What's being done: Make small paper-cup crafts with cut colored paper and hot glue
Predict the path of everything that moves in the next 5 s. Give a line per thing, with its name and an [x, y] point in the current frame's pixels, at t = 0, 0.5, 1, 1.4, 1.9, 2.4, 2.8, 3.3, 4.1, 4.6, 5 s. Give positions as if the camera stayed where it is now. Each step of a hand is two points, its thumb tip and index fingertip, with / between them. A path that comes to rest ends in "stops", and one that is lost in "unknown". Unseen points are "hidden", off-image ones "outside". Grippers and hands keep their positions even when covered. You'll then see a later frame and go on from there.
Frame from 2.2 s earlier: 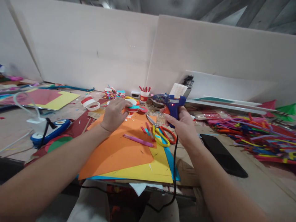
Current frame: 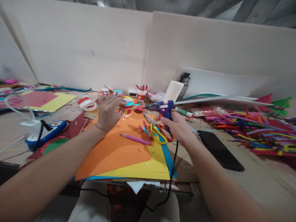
blue hot glue gun: [165, 109] [169, 114] [173, 118] [174, 123] stops
paper cup base with teal and red paper strips: [127, 105] [134, 112] [135, 113] [137, 114] [132, 109] [136, 113] [136, 115] [133, 110] stops
left hand: [123, 107]/[126, 106] [128, 111]/[132, 113] [129, 112]/[134, 114] [131, 113]/[135, 115] [127, 109]/[130, 110] [131, 114]/[134, 115] [131, 114]/[134, 115] [128, 110]/[130, 111] stops

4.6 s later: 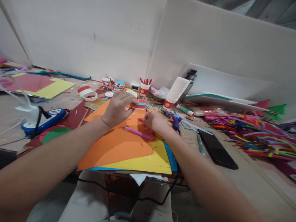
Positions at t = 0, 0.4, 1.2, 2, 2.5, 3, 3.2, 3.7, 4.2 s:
paper cup base with teal and red paper strips: [138, 105] [138, 106] [139, 108] [142, 110] [141, 110] [140, 110] [140, 107] [142, 107] [142, 112]
left hand: [134, 104]/[137, 104] [133, 105]/[137, 105] [137, 107]/[138, 106] [137, 107]/[141, 110] [136, 107]/[141, 110] [137, 108]/[144, 108] [141, 109]/[142, 106] [145, 107]/[143, 102] [141, 99]/[140, 104]
right hand: [144, 121]/[145, 123] [144, 119]/[143, 121] [148, 113]/[147, 113] [150, 109]/[146, 109] [148, 111]/[145, 111] [147, 112]/[145, 111] [148, 111]/[149, 101] [144, 109]/[144, 111] [145, 112]/[146, 116]

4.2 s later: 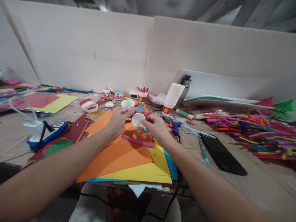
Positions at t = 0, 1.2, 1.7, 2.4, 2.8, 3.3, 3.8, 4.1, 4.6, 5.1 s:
left hand: [136, 108]/[136, 112] [137, 110]/[133, 114] [137, 110]/[133, 114] [134, 107]/[137, 112] [136, 110]/[136, 113] [136, 110]/[134, 113] [136, 110]/[134, 114] [135, 108]/[138, 114] [140, 116]/[140, 117] [141, 114]/[140, 117]

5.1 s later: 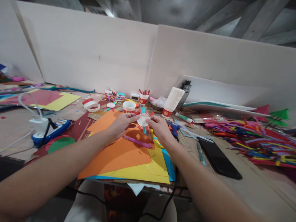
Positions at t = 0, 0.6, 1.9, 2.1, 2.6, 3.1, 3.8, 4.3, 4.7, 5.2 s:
blue hot glue gun: [175, 128] [175, 128] [175, 128] [175, 128] [175, 128] [175, 128] [175, 128] [175, 126] [176, 120] [178, 113]
paper cup base with teal and red paper strips: [144, 120] [143, 120] [133, 110] [133, 111] [133, 111] [134, 112] [133, 112] [133, 112] [136, 117] [136, 118]
left hand: [142, 116]/[141, 119] [138, 111]/[140, 116] [134, 112]/[131, 111] [135, 112]/[131, 112] [134, 113]/[132, 112] [136, 113]/[132, 113] [135, 113]/[132, 113] [134, 113]/[131, 112] [136, 118]/[136, 115] [132, 117]/[135, 115]
right hand: [146, 120]/[146, 123] [146, 120]/[147, 123] [143, 129]/[143, 129] [141, 129]/[141, 131] [144, 127]/[143, 129] [144, 125]/[142, 127] [143, 127]/[141, 131] [173, 124]/[179, 126] unknown

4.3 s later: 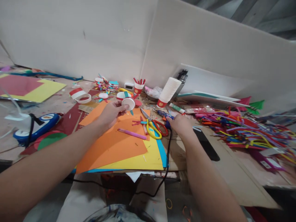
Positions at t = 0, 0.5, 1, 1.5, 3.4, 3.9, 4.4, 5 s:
blue hot glue gun: [169, 117] [171, 111] [173, 105] [171, 104] hidden [170, 110] [168, 113] [172, 118]
paper cup base with teal and red paper strips: [128, 104] [132, 110] [131, 111] [130, 109] [130, 108] [128, 105] [124, 102] [127, 103]
left hand: [130, 106]/[127, 104] [132, 111]/[132, 108] [128, 110]/[131, 108] [126, 108]/[129, 106] [125, 106]/[128, 105] [127, 105]/[125, 102] [125, 102]/[123, 98] [128, 105]/[126, 101]

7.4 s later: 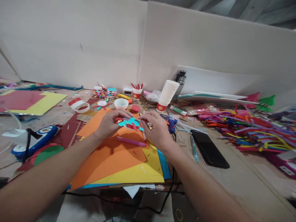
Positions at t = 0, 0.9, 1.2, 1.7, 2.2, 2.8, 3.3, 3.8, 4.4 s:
paper cup base with teal and red paper strips: [130, 123] [129, 113] [130, 114] [131, 115] [127, 112] [130, 115] [131, 115] [131, 116] [128, 113]
left hand: [132, 122]/[129, 119] [131, 118]/[130, 115] [132, 119]/[131, 115] [132, 120]/[132, 116] [129, 116]/[129, 115] [132, 119]/[132, 115] [132, 120]/[132, 117] [133, 120]/[133, 117] [130, 118]/[129, 114]
right hand: [143, 120]/[138, 119] [137, 123]/[135, 116] [138, 120]/[135, 117] [141, 120]/[138, 119] [137, 119]/[136, 116] [140, 115]/[142, 123] [140, 118]/[139, 118] [141, 117]/[145, 113] [142, 116]/[144, 112]

